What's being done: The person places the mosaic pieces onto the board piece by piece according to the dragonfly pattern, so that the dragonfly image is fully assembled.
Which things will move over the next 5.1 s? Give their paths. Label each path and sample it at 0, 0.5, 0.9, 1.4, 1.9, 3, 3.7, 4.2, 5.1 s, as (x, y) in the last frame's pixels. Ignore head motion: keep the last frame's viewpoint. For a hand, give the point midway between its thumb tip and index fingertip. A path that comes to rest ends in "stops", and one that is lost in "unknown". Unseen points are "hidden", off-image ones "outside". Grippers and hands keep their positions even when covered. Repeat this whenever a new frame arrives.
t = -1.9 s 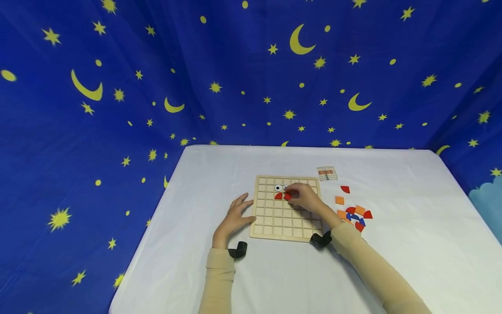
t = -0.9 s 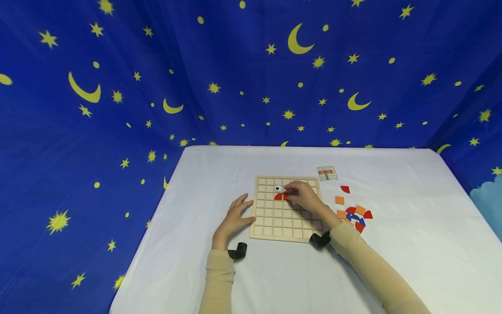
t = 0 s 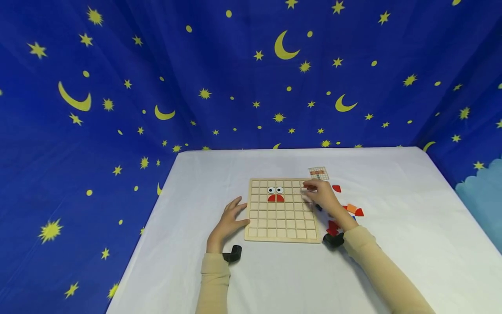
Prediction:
red quarter-circle mosaic piece: (336, 188) (336, 188) (336, 188) (336, 188) (336, 187) (337, 188) (328, 186) (314, 189) (287, 200)
right hand: (301, 188) (311, 185) (321, 184) (329, 183) (333, 185) (337, 187) (327, 186) (313, 188) (287, 198)

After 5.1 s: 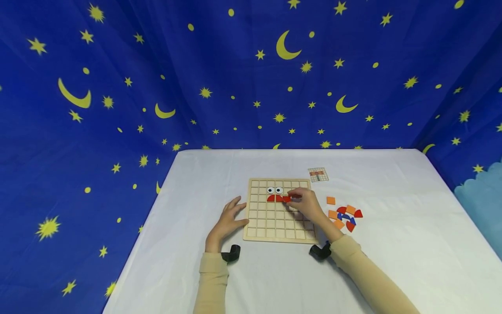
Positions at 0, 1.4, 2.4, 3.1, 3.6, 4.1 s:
red quarter-circle mosaic piece: (286, 200) (271, 205) stops
right hand: (286, 198) (268, 207) (271, 205) (287, 203) (302, 202) (313, 205)

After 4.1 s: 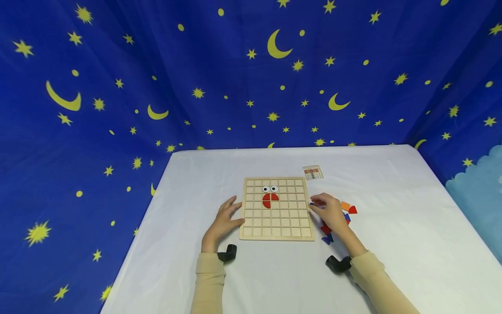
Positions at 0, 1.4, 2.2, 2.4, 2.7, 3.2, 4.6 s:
red quarter-circle mosaic piece: hidden (327, 223) (321, 221) (320, 220) (320, 219) (304, 209) (279, 203)
right hand: (308, 203) (324, 219) (316, 220) (314, 220) (313, 218) (297, 208) (273, 203)

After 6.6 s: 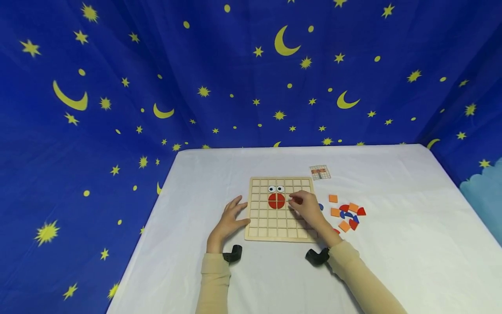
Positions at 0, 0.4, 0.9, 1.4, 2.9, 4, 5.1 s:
orange square mosaic piece: (333, 199) (333, 199) (333, 198) (333, 197) (323, 195) (289, 190) (264, 194)
right hand: (288, 200) (304, 197) (319, 194) (330, 195) (322, 193) (288, 190) (262, 194)

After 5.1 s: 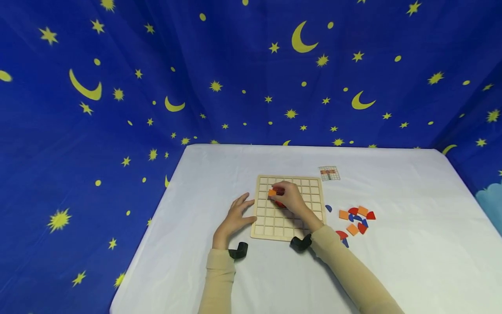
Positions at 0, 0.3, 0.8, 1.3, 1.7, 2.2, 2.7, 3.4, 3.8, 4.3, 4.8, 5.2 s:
orange square mosaic piece: (344, 215) (344, 215) (344, 215) (344, 215) (344, 215) (344, 215) (344, 215) (344, 215) (343, 214) (342, 214) (332, 207) (313, 203)
right hand: (270, 192) (269, 192) (268, 194) (269, 193) (278, 193) (299, 193) (319, 197) (340, 206) (340, 210) (339, 210) (328, 205) (308, 201)

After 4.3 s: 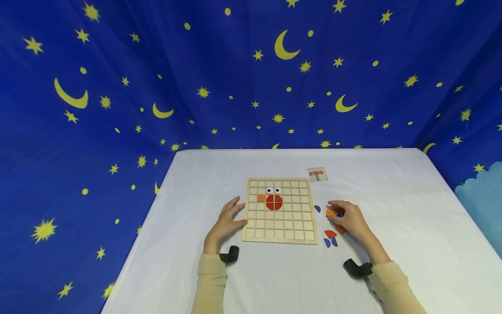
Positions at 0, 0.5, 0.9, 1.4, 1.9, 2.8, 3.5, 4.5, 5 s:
orange square mosaic piece: (330, 214) (320, 207) (301, 204) (283, 201) (269, 203) (260, 204) stops
right hand: (327, 210) (316, 205) (297, 202) (279, 199) (265, 202) (256, 203) (255, 204) (276, 196) (289, 195)

